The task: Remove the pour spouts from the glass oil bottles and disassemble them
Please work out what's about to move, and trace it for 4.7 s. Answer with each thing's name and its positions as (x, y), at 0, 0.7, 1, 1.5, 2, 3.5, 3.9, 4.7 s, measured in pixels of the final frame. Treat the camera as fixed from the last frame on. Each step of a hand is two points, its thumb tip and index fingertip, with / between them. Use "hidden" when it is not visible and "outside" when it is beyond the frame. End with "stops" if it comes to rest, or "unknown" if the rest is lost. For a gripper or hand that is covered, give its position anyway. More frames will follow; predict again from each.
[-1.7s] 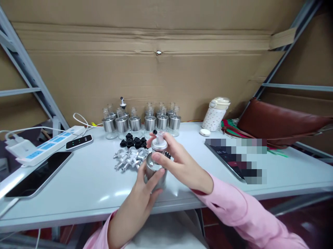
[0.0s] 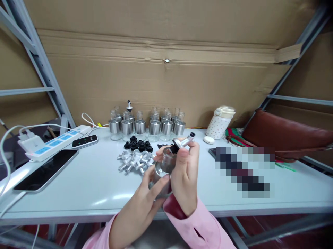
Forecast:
glass oil bottle with steel sleeve: (162, 174) (161, 181) (155, 133) (139, 123) (140, 127) stops
silver pour spout: (182, 143) (169, 156) (179, 90) (144, 97) (137, 108) (145, 171) (140, 175) (146, 176)
black ribbed spout stopper: (174, 149) hidden hidden hidden hidden (141, 178) (138, 183) (145, 182)
small black spout tip cap: (193, 135) (158, 154) (169, 84) (139, 94) (132, 106) hidden (165, 140) (171, 155)
left hand: (159, 196)/(168, 174) (162, 199)/(166, 172) (155, 191)/(143, 166) (151, 187)/(142, 163) (153, 189)/(147, 164) (144, 181)/(144, 169) (144, 182)/(144, 172) (147, 181)/(152, 176)
right hand: (182, 149)/(176, 145) (167, 160)/(162, 155) (169, 98)/(167, 92) (141, 99)/(141, 96) (135, 111)/(136, 108) (146, 162)/(151, 169) (163, 137)/(169, 148) (173, 156)/(172, 156)

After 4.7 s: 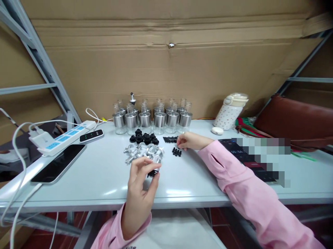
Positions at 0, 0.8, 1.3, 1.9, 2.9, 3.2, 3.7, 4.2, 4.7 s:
right hand: (179, 148)/(179, 148) (188, 147)/(175, 151) (182, 149)/(176, 148) (177, 150)/(177, 148) (182, 150)/(175, 151) (182, 153)/(173, 150) (181, 157)/(170, 148) (180, 161)/(170, 153) (177, 161)/(169, 156)

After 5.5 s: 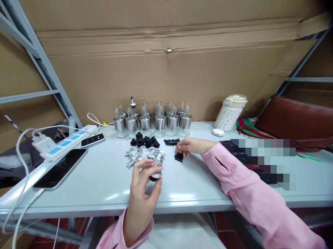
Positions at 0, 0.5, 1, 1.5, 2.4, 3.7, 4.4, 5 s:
silver pour spout: (156, 174) (156, 174) (156, 174) (156, 174) (156, 174) (157, 174) (159, 177) (158, 166)
black ribbed spout stopper: (154, 179) (154, 179) (154, 179) (154, 179) (154, 179) (155, 179) (158, 182) (159, 172)
left hand: (157, 179)/(162, 172) (157, 178)/(162, 172) (157, 178)/(161, 172) (157, 178)/(162, 172) (157, 178)/(162, 172) (158, 178)/(162, 171) (161, 180)/(163, 175) (161, 177)/(160, 164)
right hand: (177, 150)/(177, 154) (182, 162)/(175, 156) (183, 165)/(174, 155) (183, 164)/(173, 158) (180, 164)/(175, 161) (172, 155)/(173, 154) (176, 152)/(177, 151) (177, 151)/(179, 150)

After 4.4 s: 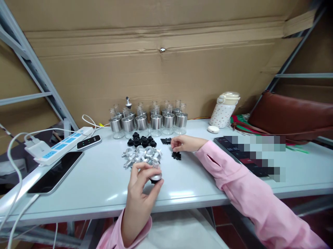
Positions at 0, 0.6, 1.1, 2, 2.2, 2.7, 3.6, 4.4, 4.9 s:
silver pour spout: (156, 176) (155, 165) (153, 158) (163, 173) (164, 175) (166, 182) (160, 185) (162, 184) (129, 161)
black ribbed spout stopper: (155, 181) (156, 171) (156, 163) (169, 171) (170, 173) (174, 182) (168, 186) (173, 183) (179, 123)
left hand: (158, 179)/(160, 174) (158, 176)/(157, 163) (159, 180)/(148, 153) (159, 176)/(161, 172) (161, 178)/(160, 176) (161, 186)/(161, 186) (153, 173)/(149, 192) (154, 176)/(150, 202) (129, 169)/(133, 172)
right hand: (173, 151)/(174, 150) (174, 150)/(176, 149) (160, 162)/(161, 165) (168, 164)/(177, 180) (168, 167)/(177, 184) (172, 179)/(176, 192) (170, 190)/(167, 191) (184, 176)/(174, 182) (179, 132)/(178, 123)

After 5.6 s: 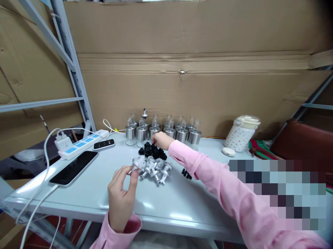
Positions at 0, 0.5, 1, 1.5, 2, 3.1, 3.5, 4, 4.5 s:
silver pour spout: (136, 167) (148, 168) (160, 166) hidden hidden hidden hidden hidden hidden
glass oil bottle with steel sleeve: (146, 129) (146, 129) (146, 129) (146, 129) (146, 129) (146, 129) (157, 100) (174, 175) (172, 183)
silver pour spout with black flip lid: (145, 114) (145, 114) (145, 114) (145, 114) (145, 114) (143, 112) (179, 69) (175, 125) (170, 135)
left hand: (136, 172)/(138, 173) (146, 172)/(147, 168) (152, 180)/(157, 172) (153, 182)/(148, 163) (153, 180)/(148, 162) (158, 189)/(165, 181) (158, 192)/(160, 180) (187, 217)/(174, 179) (183, 220)/(167, 175)
right hand: (156, 145)/(153, 144) (151, 163)/(150, 163) (164, 161)/(161, 161) (167, 178)/(161, 160) (164, 176)/(160, 158) (143, 117)/(142, 111) (168, 75)/(170, 67) (173, 130)/(168, 130) (171, 136)/(167, 139)

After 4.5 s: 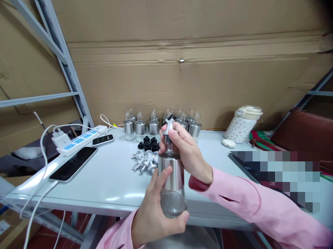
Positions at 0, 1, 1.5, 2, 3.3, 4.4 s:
glass oil bottle with steel sleeve: (171, 176) (176, 178) (174, 177) (160, 145) (144, 125) (146, 122)
silver pour spout with black flip lid: (169, 127) (180, 120) (194, 123) (179, 117) (142, 116) (168, 164)
left hand: (183, 211)/(166, 168) (186, 213)/(177, 170) (185, 216)/(172, 169) unknown
right hand: (169, 129)/(165, 132) (185, 111)/(174, 120) (177, 132)/(179, 127) (163, 126)/(166, 124) (138, 119)/(141, 118) (167, 159)/(166, 156)

